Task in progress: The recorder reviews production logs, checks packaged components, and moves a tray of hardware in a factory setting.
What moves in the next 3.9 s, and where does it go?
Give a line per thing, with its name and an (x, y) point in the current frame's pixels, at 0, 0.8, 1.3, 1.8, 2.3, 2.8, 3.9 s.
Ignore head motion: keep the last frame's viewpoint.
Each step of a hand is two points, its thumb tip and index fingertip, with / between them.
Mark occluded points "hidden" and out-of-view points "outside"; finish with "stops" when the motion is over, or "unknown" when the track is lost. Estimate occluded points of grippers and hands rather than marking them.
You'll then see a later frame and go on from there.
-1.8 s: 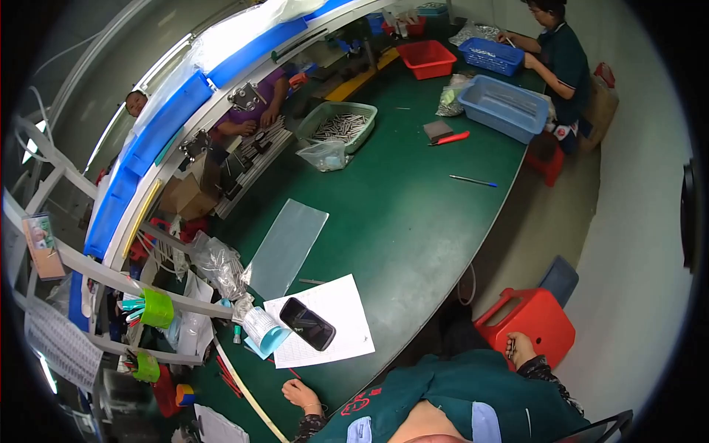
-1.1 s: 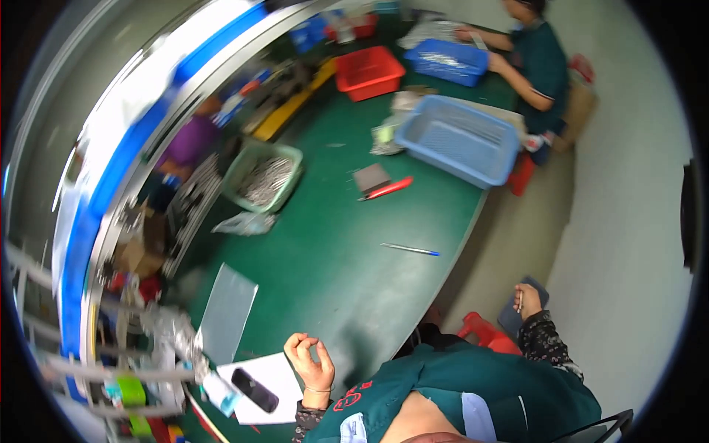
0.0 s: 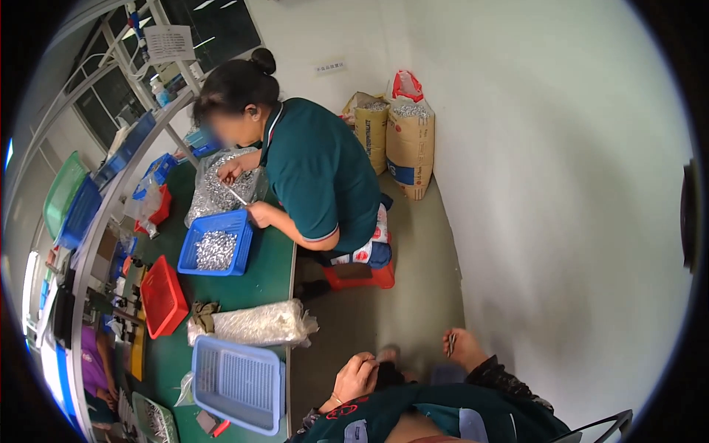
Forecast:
small metal pins: (451, 343) (426, 207) (423, 202) (371, 140) hidden hidden hidden
left hand: (375, 371)/(375, 367) (362, 297)/(359, 296) (371, 344)/(371, 348) (373, 316)/(374, 321) (375, 296)/(375, 301) (406, 321)/(404, 326) (451, 423)/(455, 422)
right hand: (455, 327)/(451, 332) (423, 197)/(421, 199) (417, 197)/(416, 200) (372, 131)/(368, 137) (416, 211)/(419, 211) (422, 209)/(426, 210) (324, 431)/(325, 435)

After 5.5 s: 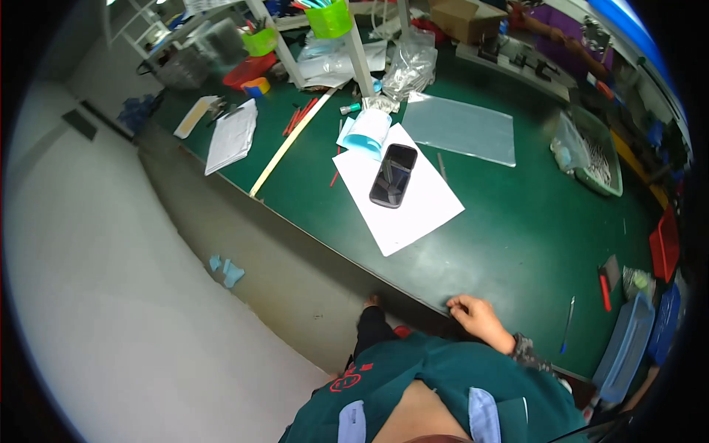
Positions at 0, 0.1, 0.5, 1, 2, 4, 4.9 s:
blue and white receipt pad: (366, 132) (366, 132) (366, 132) (373, 135) (286, 162) (272, 141) (272, 141)
purchase order sheet: (330, 66) (330, 66) (330, 66) (330, 66) (330, 66) (375, 149) (351, 173)
printed inspection form: hidden hidden hidden hidden hidden (406, 81) (421, 159)
left hand: (329, 345)/(321, 345) (320, 342)/(319, 344) (293, 201)/(293, 190) (356, 141)/(360, 119) (276, 177)/(289, 160) (279, 124)/(277, 107) (281, 137)/(291, 127)
right hand: (452, 310)/(450, 304) (412, 304)/(409, 297) (394, 278)/(394, 271) (424, 239)/(424, 231) (375, 168)/(374, 161) (392, 153)/(401, 142) (403, 188)/(413, 175)

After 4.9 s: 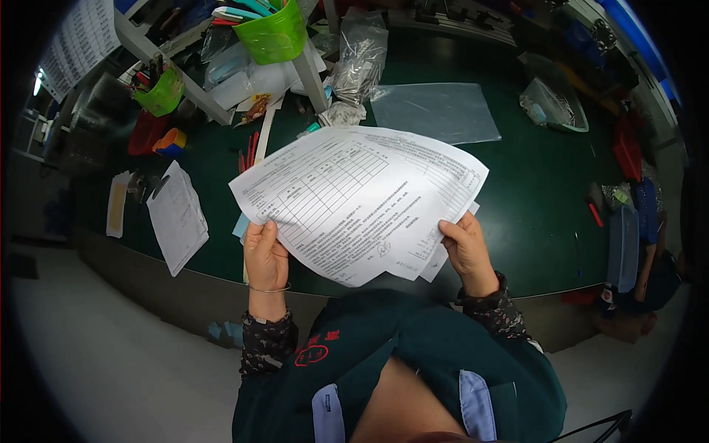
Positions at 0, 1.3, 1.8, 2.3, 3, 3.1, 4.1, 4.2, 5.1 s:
purchase order sheet: (338, 205) (270, 222) (311, 209) (343, 206) (341, 213) (341, 213) (193, 277) (190, 277) (195, 273)
printed inspection form: (449, 188) (490, 229) (490, 217) stops
left hand: (268, 222)/(270, 202) (275, 211)/(289, 192) (299, 205)/(317, 183) (283, 220)/(283, 214) (279, 245)/(272, 232) (283, 247)/(275, 234) (196, 312)/(195, 304) (188, 309)/(187, 302) (173, 297)/(175, 291)
right hand: (442, 226)/(438, 202) (461, 280)/(458, 276) (421, 246)/(400, 229) (401, 227)/(397, 217) (390, 224)/(386, 216) (390, 225)/(386, 216) (373, 254)/(369, 248) (354, 257)/(351, 245) (298, 174)/(303, 154)

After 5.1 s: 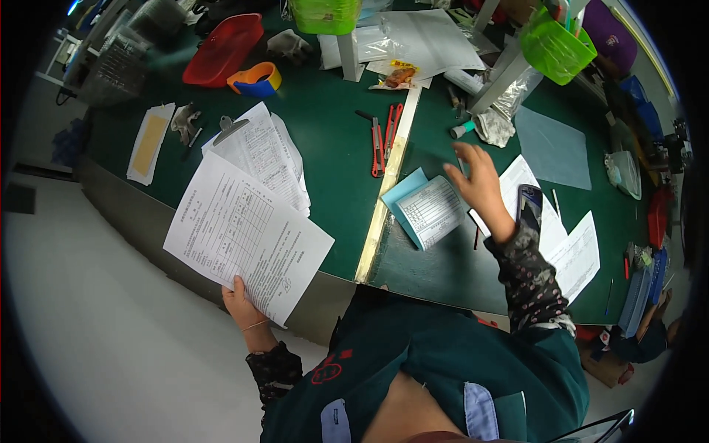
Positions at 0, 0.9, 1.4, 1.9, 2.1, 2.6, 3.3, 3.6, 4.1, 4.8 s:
purchase order sheet: (248, 238) (265, 220) (256, 190) (260, 197) (272, 178) (306, 173) (424, 200) (531, 250) (555, 278) (560, 284)
pair of red utility knives: (384, 140) (380, 152) outside outside outside stops
left hand: (234, 278)/(236, 270) (240, 265)/(240, 256) (236, 233)/(235, 224) (240, 237)/(238, 226) (243, 222)/(239, 209) (257, 195)/(261, 186) (372, 221)/(371, 203) (499, 247)/(501, 231) (542, 274)/(542, 267) (546, 277)/(549, 253)
right hand: (444, 171)/(452, 151) (381, 163)/(376, 159) outside outside outside (451, 267)/(453, 262) (563, 327)/(566, 325) (564, 342)/(568, 339) (601, 313)/(608, 307) (609, 311)/(609, 299)

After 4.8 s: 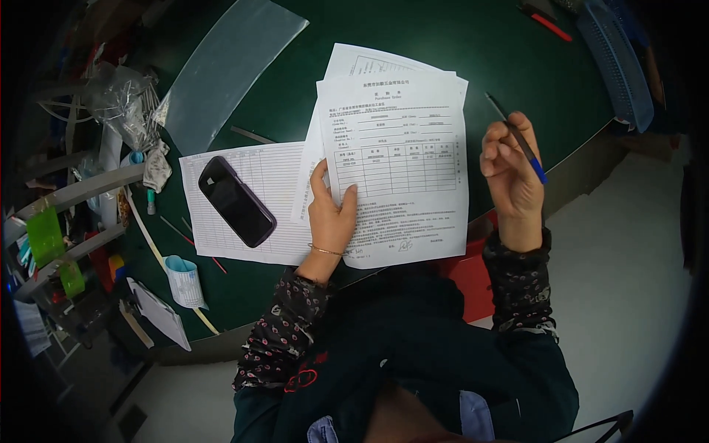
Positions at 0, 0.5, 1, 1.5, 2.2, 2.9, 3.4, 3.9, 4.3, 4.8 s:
purchase order sheet: (397, 168) (391, 170) (393, 168) (268, 188) (177, 274) (224, 314) (197, 324) (171, 355) (175, 304) (171, 302)
printed inspection form: (360, 61) (360, 61) (360, 61) (360, 61) (386, 141) (379, 152) (390, 125) stops
blue ballpoint pen: (516, 137) (450, 165) (459, 166) (489, 170) (459, 103) (341, 110) (256, 201) (261, 192) (260, 215) (174, 171)
black smartphone: (237, 202) (237, 202) (237, 202) (237, 202) (237, 202) (237, 202) (237, 202) (236, 187) (233, 204) (234, 222)
gridded log sheet: (246, 204) (246, 204) (246, 204) (246, 204) (246, 204) (246, 204) (246, 204) (240, 203) (236, 218) (223, 238)
left hand: (352, 189)/(326, 162) (355, 189)/(331, 164) (356, 189)/(332, 164) (192, 235)/(187, 216) (160, 322)/(153, 306) (237, 333)/(234, 326) (220, 341)/(218, 334) (198, 361)/(194, 353) (200, 320)/(194, 322) (210, 335)/(198, 343)
right hand: (522, 140)/(507, 114) (419, 157)/(422, 148) (425, 157)/(433, 160) (482, 144)/(492, 132) (472, 95)/(468, 91) (335, 126)/(337, 98) (258, 216)/(250, 187) (269, 205)/(259, 176) (269, 223)/(253, 199) (176, 165)/(165, 159)

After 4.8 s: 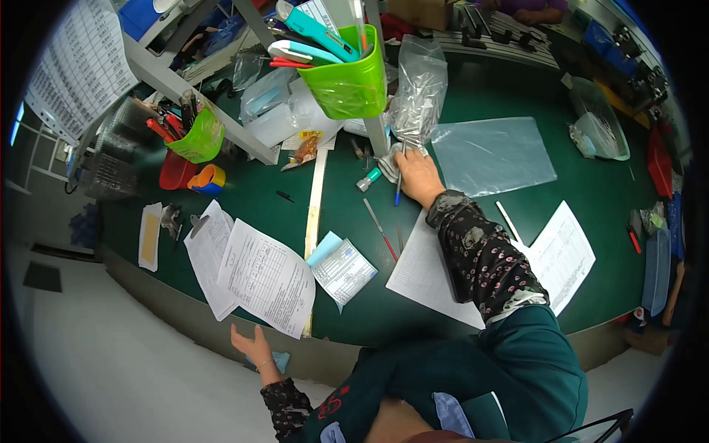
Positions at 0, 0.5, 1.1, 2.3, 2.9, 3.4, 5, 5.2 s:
blue and white receipt pad: (342, 270) (342, 270) (342, 270) (342, 270) (341, 265) (341, 266) (318, 273) (318, 273)
blue ballpoint pen: (400, 177) (413, 216) (412, 302) (374, 299) stops
crumpled white rag: (395, 162) (408, 171) (414, 169) stops
red-handled metal files: (381, 230) (381, 230) (381, 230) (381, 230) (391, 217) (390, 226) (242, 202) (182, 97)
left hand: (256, 329)/(231, 326) (258, 302)/(237, 289) (352, 256)/(357, 236) (336, 310)/(332, 297) (335, 290)/(338, 275) (328, 282)/(331, 269) (262, 251)/(279, 235) (275, 257)/(282, 247)
right hand: (402, 174)/(401, 161) (414, 199)/(416, 188) (414, 305)/(413, 296) outside (400, 241)/(408, 236) (395, 248)/(404, 246) (281, 223)/(284, 218) (185, 87)/(189, 83)

